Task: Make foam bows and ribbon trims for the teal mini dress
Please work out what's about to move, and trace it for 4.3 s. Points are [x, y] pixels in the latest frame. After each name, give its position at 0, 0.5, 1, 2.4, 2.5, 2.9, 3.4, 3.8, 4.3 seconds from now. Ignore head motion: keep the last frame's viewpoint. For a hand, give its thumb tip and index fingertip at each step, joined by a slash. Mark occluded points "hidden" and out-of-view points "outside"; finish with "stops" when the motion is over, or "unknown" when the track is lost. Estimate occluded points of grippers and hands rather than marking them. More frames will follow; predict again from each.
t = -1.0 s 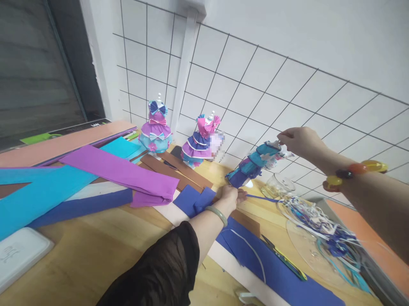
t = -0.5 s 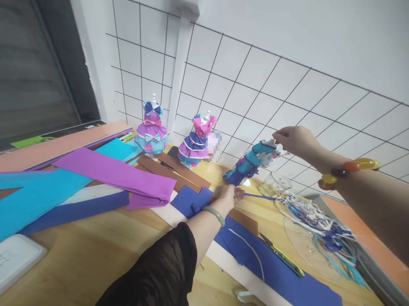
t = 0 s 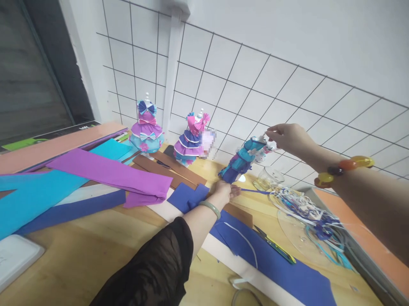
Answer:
narrow navy foam strip: [221, 229] [221, 229] [221, 229] [258, 238] [263, 245] [265, 274] [256, 261] [249, 245] [231, 222]
left hand: [232, 187]/[234, 182] [233, 188]/[236, 184] [233, 188]/[235, 186] [262, 253]/[265, 224] [269, 263]/[268, 232] outside/[280, 304] [258, 230]/[253, 217] [255, 225]/[248, 211] [229, 190]/[225, 183]
right hand: [269, 133]/[268, 135] [316, 189]/[306, 185] outside [279, 237]/[274, 226] [280, 237]/[276, 225] [286, 241]/[281, 230] [281, 238]/[278, 228] [255, 254]/[247, 247] [244, 256]/[240, 256]

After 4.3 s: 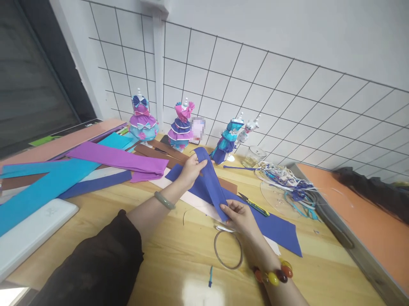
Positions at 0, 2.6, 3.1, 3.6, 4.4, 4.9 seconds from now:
narrow navy foam strip: [212, 184] [198, 172] stops
purple foam sheet: [120, 160] [239, 186] [226, 174] [219, 168] [190, 192] [175, 186]
left hand: [209, 160]/[208, 157] [230, 195]/[227, 191] [207, 173]/[218, 169] [187, 139]/[193, 141] unknown

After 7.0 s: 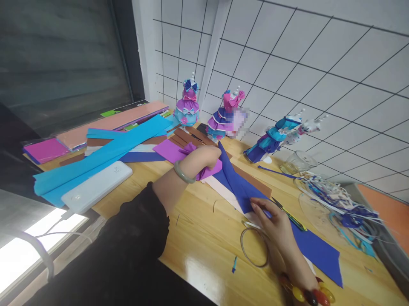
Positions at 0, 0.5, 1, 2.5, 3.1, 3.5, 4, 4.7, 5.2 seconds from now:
left hand: [212, 165]/[215, 159] [200, 143]/[203, 144] [200, 143]/[204, 142] [261, 204]/[265, 196] [264, 205]/[265, 195] [261, 205]/[264, 197] [264, 203]/[264, 196] [260, 205]/[263, 196] [262, 209]/[265, 199]
right hand: [254, 207]/[250, 202] [210, 188]/[211, 188] [207, 181]/[207, 185] [272, 205]/[266, 198] [267, 209]/[266, 198] [270, 206]/[266, 197] [267, 208]/[265, 198] [267, 209]/[266, 199] [265, 210]/[263, 200]

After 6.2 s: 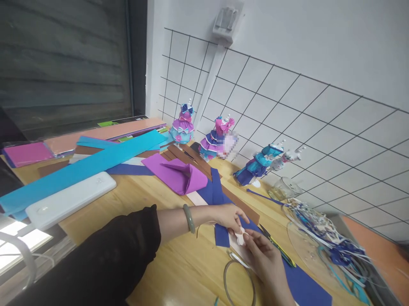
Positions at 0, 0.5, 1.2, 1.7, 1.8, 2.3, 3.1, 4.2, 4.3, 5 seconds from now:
small pale pink foam flower: [240, 237] [240, 238] [239, 237] [239, 237] [239, 237] [239, 238] [239, 236] [241, 235] [240, 236] [237, 229]
left hand: [246, 241]/[251, 227] [243, 240]/[250, 228] [244, 239]/[250, 228] [242, 238]/[249, 226] [242, 238]/[249, 226] [242, 237]/[248, 226] [240, 238]/[247, 225] [240, 234]/[248, 224] [238, 233]/[247, 225] [236, 229]/[245, 221]

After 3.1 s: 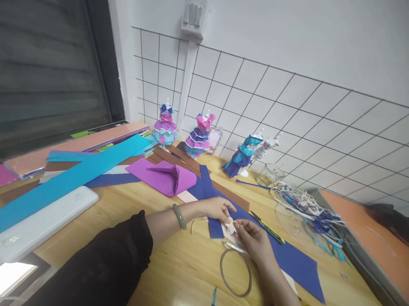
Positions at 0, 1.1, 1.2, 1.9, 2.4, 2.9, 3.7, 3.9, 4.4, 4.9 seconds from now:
small pale pink foam flower: [231, 226] [232, 225] [232, 226] [228, 220] [228, 219] [229, 219] [222, 215] [206, 201] [196, 196] [197, 196]
thin roll of double-sided tape: [236, 272] [236, 272] [236, 272] [236, 272] [236, 272] [236, 272] [236, 272] [237, 272] [237, 273] [239, 255]
left hand: [232, 227]/[238, 214] [232, 224]/[239, 213] [230, 223]/[238, 214] [228, 220]/[236, 210] [228, 221]/[236, 212] [229, 217]/[235, 210] [219, 210]/[230, 205] [203, 200]/[213, 195] [202, 186]/[208, 183] [240, 219]/[237, 220]
right hand: [235, 223]/[233, 225] [238, 222]/[235, 223] [238, 222]/[235, 222] [232, 229]/[229, 226] [233, 229]/[228, 228] [242, 236]/[240, 237] [232, 246]/[233, 252] [233, 243]/[233, 253] [234, 244]/[234, 254] [250, 231]/[247, 239]

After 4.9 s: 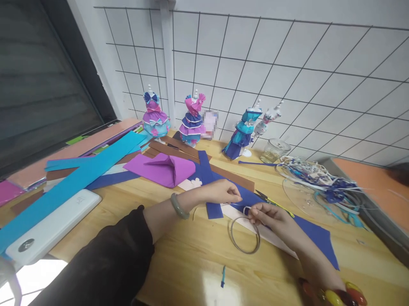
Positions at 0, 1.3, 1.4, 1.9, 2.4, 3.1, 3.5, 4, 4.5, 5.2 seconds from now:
thin roll of double-sided tape: [245, 235] [241, 234] [242, 235] [242, 233] [244, 238] [242, 229] [241, 224] [240, 225] [242, 229] [240, 231]
left hand: [242, 200]/[240, 201] [248, 217]/[250, 214] [249, 219]/[250, 216] [252, 218]/[251, 212] [251, 220]/[256, 218] [249, 210]/[253, 206] [249, 205]/[251, 200] [248, 207]/[251, 196] [249, 209]/[252, 195] [249, 212]/[252, 197]
right hand: [253, 211]/[252, 219] [253, 209]/[251, 214] [252, 209]/[251, 214] [250, 209]/[249, 209] [250, 207]/[248, 206] [258, 201]/[255, 199] [251, 206]/[245, 202] [246, 209]/[242, 211] [253, 205]/[249, 206] [251, 205]/[248, 207]

